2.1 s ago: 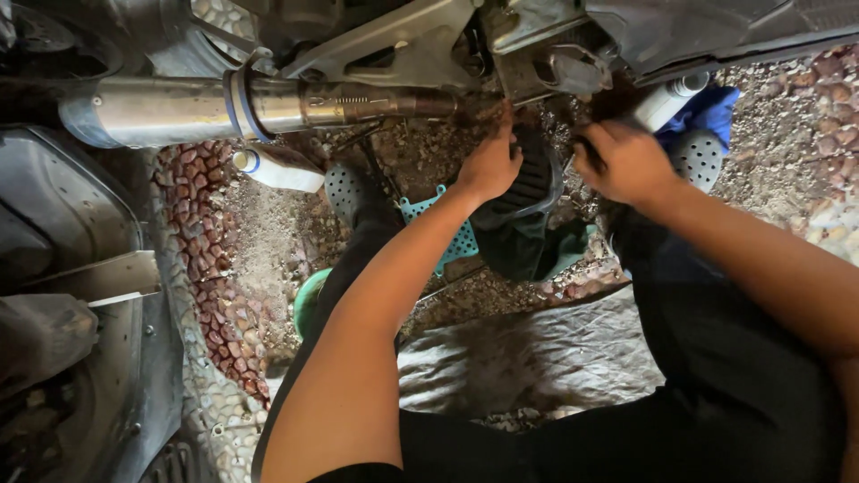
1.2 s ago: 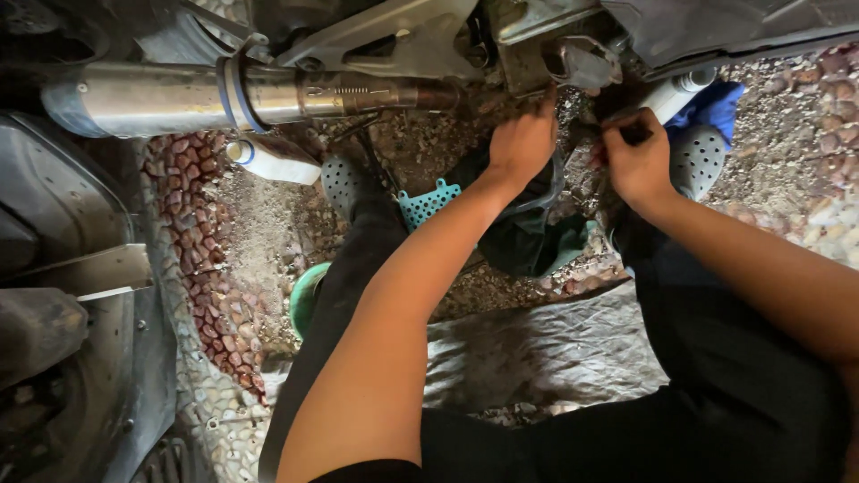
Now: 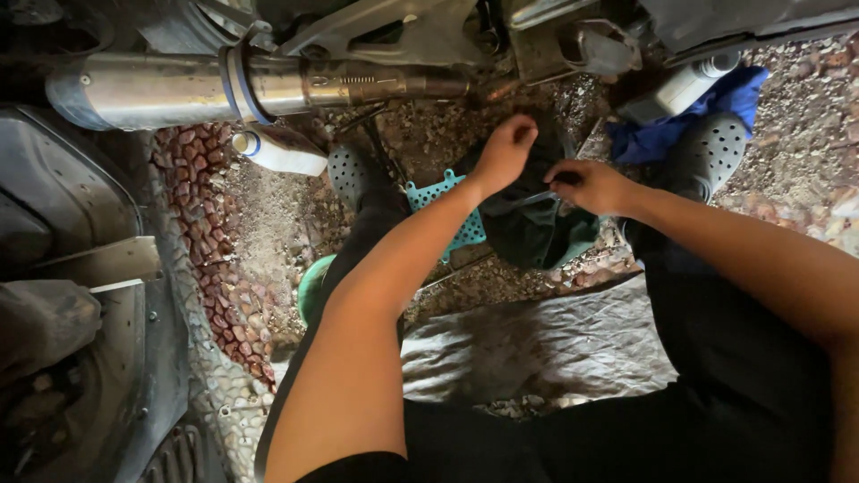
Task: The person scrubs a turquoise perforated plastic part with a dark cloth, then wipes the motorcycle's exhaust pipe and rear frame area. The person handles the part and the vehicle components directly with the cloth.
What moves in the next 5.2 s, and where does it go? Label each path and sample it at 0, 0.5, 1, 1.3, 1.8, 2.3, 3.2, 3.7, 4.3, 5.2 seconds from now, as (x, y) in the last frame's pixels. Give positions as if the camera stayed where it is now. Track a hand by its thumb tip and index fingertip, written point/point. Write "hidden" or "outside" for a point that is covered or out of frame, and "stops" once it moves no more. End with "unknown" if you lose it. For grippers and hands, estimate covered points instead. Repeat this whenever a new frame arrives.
left hand: (536, 126)/(535, 123) (507, 143)/(507, 128) (514, 136)/(531, 89) (516, 129)/(526, 94) (554, 127)/(575, 91) (555, 124)/(567, 87) (531, 125)/(545, 89) (534, 132)/(542, 91) (519, 128)/(519, 92) (497, 93)/(497, 72)
right hand: (556, 191)/(549, 183) (560, 174)/(555, 160) (580, 125)/(589, 115) (576, 131)/(588, 118) (580, 136)/(598, 141) (588, 133)/(602, 134) (578, 136)/(583, 120) (583, 132)/(597, 116) (580, 139)/(595, 127) (537, 148)/(525, 124)

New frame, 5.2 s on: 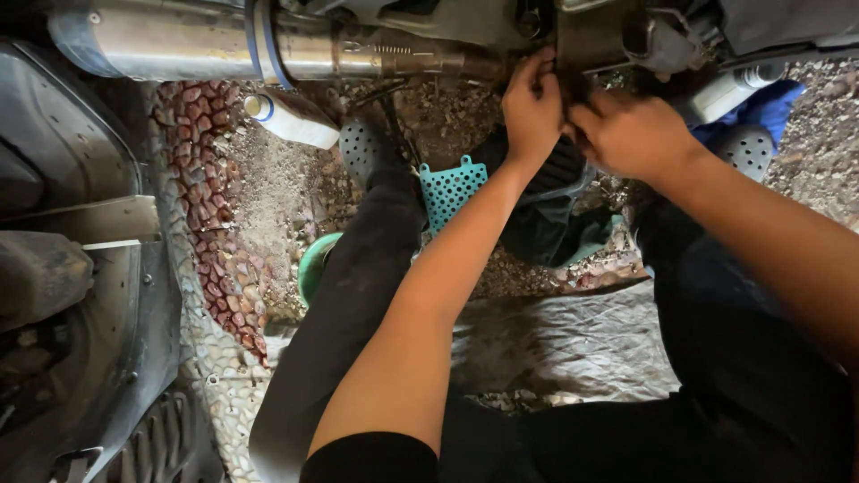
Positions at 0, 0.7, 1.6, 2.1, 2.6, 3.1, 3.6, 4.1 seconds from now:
left hand: (544, 71)/(546, 48) (541, 59)/(540, 31) (576, 15)/(552, 19) (558, 29)/(542, 9) (564, 6)/(547, 17) outside/(545, 1) (571, 3)/(548, 17) outside/(547, 8)
right hand: (584, 134)/(575, 107) (591, 110)/(584, 88) (617, 115)/(614, 108) (579, 135)/(569, 134) (592, 114)/(582, 116) (577, 111)/(567, 116) (596, 118)/(593, 126) (611, 105)/(610, 89)

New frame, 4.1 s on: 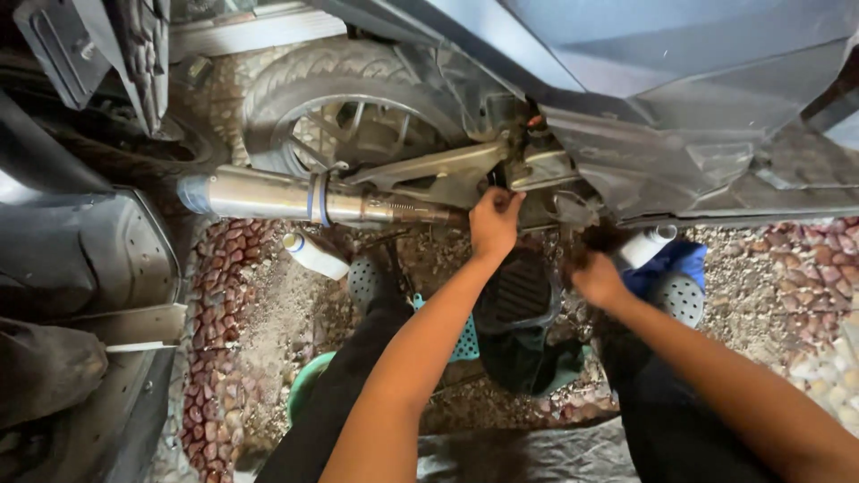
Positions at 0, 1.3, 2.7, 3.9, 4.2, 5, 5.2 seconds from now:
left hand: (521, 192)/(508, 199) (488, 234)/(483, 229) (526, 232)/(519, 200) (521, 221)/(521, 203) stops
right hand: (569, 263)/(567, 252) (532, 286)/(542, 287) (562, 274)/(568, 269) (590, 260)/(592, 260) (592, 272)/(597, 272) stops

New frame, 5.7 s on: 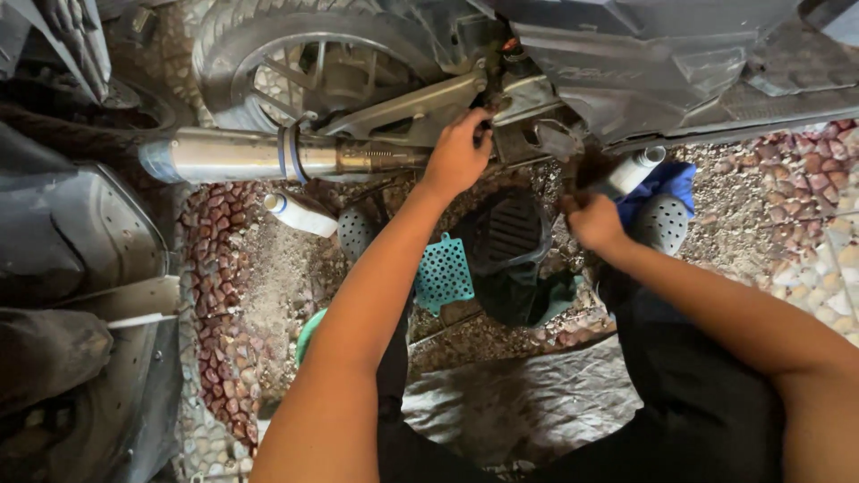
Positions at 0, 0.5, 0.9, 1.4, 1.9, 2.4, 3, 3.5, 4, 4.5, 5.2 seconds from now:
right hand: (567, 200)/(571, 200) (604, 193)/(610, 188) (585, 193)/(590, 192) (585, 183)/(592, 176) (578, 198)/(572, 163) (552, 231)/(545, 217) (558, 154)/(570, 147) (549, 163)/(561, 159) (541, 199)/(553, 202) (536, 211)/(533, 195) (591, 200)/(594, 157)

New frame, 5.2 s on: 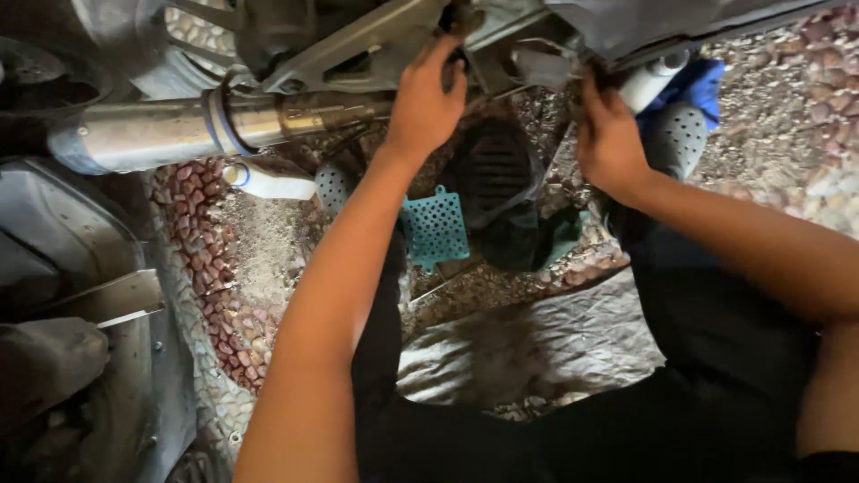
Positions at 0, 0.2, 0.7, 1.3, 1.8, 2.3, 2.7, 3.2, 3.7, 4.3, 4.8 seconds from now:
dark green cloth: (521, 240) (521, 240) (521, 240) (512, 241) (492, 219) (508, 195) (491, 198) (496, 184) (504, 177) (502, 162) (474, 148)
left hand: (460, 64)/(458, 37) (462, 66)/(462, 40) (461, 66)/(461, 38) (458, 66)/(457, 37) (486, 165)/(486, 138) (493, 197)/(480, 177) (491, 181)/(497, 172) (488, 167)/(490, 153) (477, 192)/(477, 178) (493, 176)/(483, 161) (457, 154)/(461, 139)
right hand: (587, 123)/(589, 69) (589, 132)/(586, 70) (563, 151)/(545, 118) (519, 236)/(521, 222) (500, 222)/(509, 209) (536, 202)/(544, 183) (518, 192)/(519, 165) (520, 166)/(525, 162) (523, 117)/(500, 143) (530, 129)/(522, 122) (462, 93)/(448, 94)

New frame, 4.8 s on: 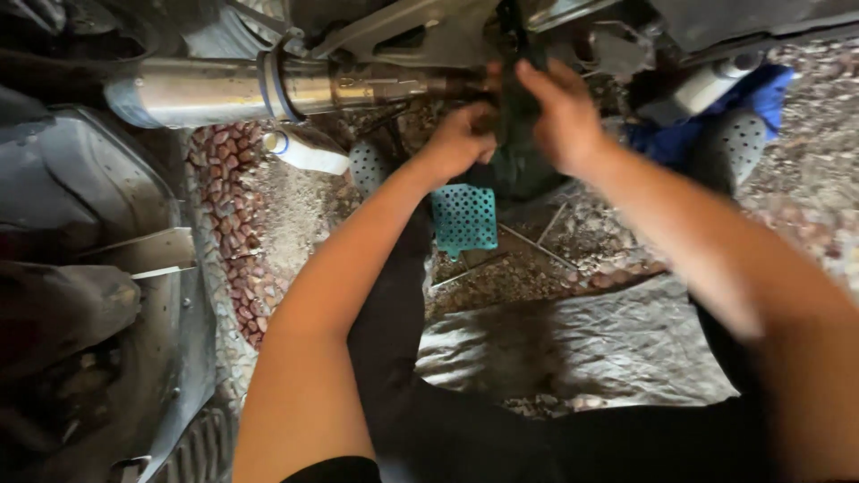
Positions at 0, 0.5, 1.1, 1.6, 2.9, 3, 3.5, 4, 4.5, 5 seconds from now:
dark green cloth: (521, 134) (519, 171) (564, 159) (558, 44) (553, 58) (549, 53) (553, 50) (539, 78) (527, 86) (536, 57)
grey cut-bottle funnel: (620, 48) (609, 37) (609, 40) (605, 42) (636, 95) stops
left hand: (500, 140)/(505, 125) (611, 47)/outside (613, 54)/(585, 40) (615, 59)/(579, 69) (522, 32)/(521, 2) (531, 25)/outside (523, 28)/(533, 5) (510, 25)/(524, 0) (508, 32)/(523, 6) (510, 31)/outside
right hand: (516, 76)/(500, 76) (537, 149)/(531, 152) (531, 143)/(521, 135) (631, 42)/(584, 55) (555, 75)/(564, 57) (554, 69)/(557, 31) (556, 66)/(562, 62) (579, 64)/(583, 52) (567, 42)/(541, 36) (566, 38)/(565, 37)

